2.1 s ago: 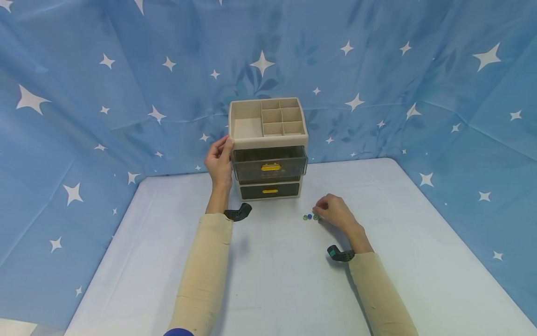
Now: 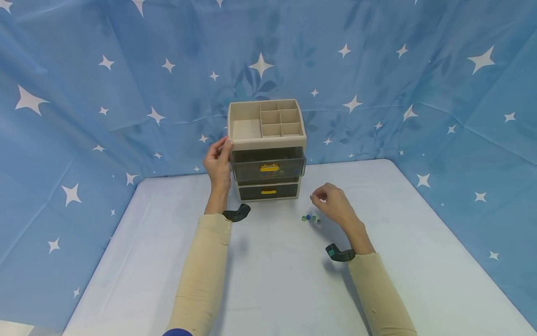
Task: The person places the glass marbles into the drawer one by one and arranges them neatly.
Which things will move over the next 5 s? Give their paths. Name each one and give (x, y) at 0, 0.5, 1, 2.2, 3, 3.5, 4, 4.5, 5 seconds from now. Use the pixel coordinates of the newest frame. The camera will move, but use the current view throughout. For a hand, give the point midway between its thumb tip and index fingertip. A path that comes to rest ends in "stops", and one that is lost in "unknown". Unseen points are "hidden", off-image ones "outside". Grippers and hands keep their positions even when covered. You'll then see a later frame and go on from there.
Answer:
dark glass marble: (311, 197) (310, 194) (306, 187) (296, 155) (290, 156) hidden hidden hidden hidden
right hand: (317, 197) (316, 194) (313, 187) (304, 157) (297, 156) (298, 156) (305, 158) (312, 163) (317, 171)

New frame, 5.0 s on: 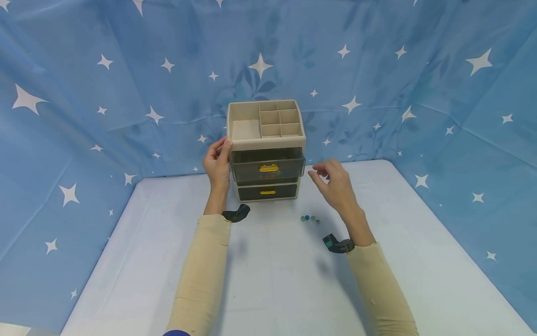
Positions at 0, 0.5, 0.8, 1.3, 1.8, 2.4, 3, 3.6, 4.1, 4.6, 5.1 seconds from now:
yellow-green glass marble: (303, 218) (303, 218) (303, 218) (303, 218) (303, 218) (303, 218) (303, 218) (302, 219) (303, 215) (304, 207) (306, 195)
right hand: (316, 172) (317, 183) (316, 189) (315, 195) (312, 201) (308, 211) (307, 218) (307, 219) (308, 213) (309, 205) (311, 195)

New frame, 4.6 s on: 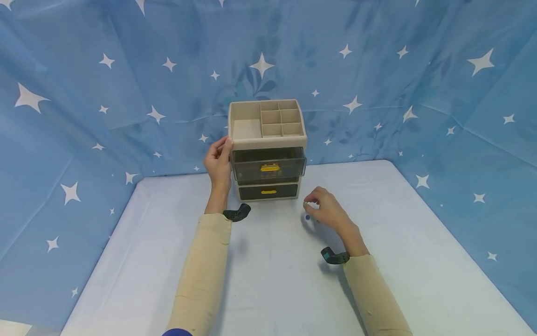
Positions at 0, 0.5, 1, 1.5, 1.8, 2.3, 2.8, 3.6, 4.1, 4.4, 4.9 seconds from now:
yellow-green glass marble: (305, 206) (307, 195) (308, 180) (307, 163) (301, 157) (297, 155) hidden hidden hidden hidden hidden
right hand: (309, 205) (312, 195) (314, 180) (312, 164) (308, 158) (305, 155) (305, 156) (310, 156) (316, 161) (317, 167) (316, 180)

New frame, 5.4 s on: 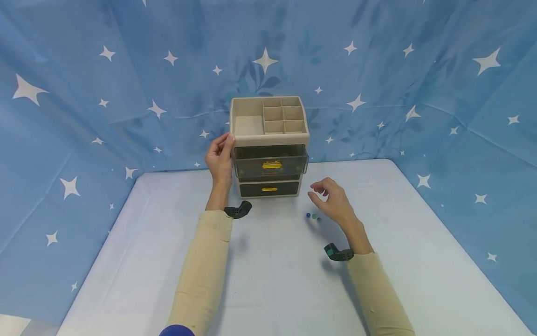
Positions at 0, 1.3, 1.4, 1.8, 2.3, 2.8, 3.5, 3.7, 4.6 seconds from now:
blue glass marble: (308, 215) hidden hidden (308, 215) (308, 214) (309, 207) (310, 192) (312, 186) (309, 155)
right hand: (315, 191) (313, 213) (313, 214) (314, 217) (313, 216) (313, 209) (316, 193) (317, 187) (314, 157)

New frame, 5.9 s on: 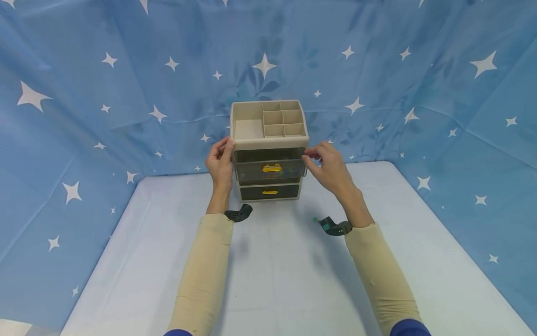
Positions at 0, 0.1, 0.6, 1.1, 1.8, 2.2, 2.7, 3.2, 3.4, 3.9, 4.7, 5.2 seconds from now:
teal-green glass marble: (315, 219) (315, 219) (315, 219) (315, 219) (315, 219) (315, 219) (315, 219) (315, 220) (315, 220) (315, 219) (312, 207) (315, 189)
right hand: (309, 157) (309, 157) (314, 160) (320, 168) (321, 191) (320, 203) (320, 212) (320, 222) (321, 222) (321, 219) (317, 207) (321, 190)

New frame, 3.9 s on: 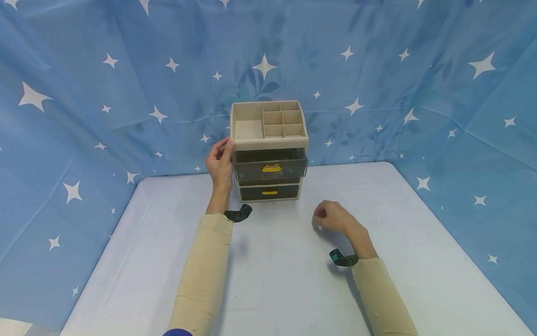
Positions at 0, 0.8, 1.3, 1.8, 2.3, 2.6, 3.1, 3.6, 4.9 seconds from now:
teal-green glass marble: (315, 219) (312, 207) (314, 189) (315, 173) (308, 160) (302, 157) hidden hidden hidden
right hand: (320, 219) (317, 207) (320, 190) (322, 175) (314, 162) (309, 158) (308, 158) (312, 161) (324, 196)

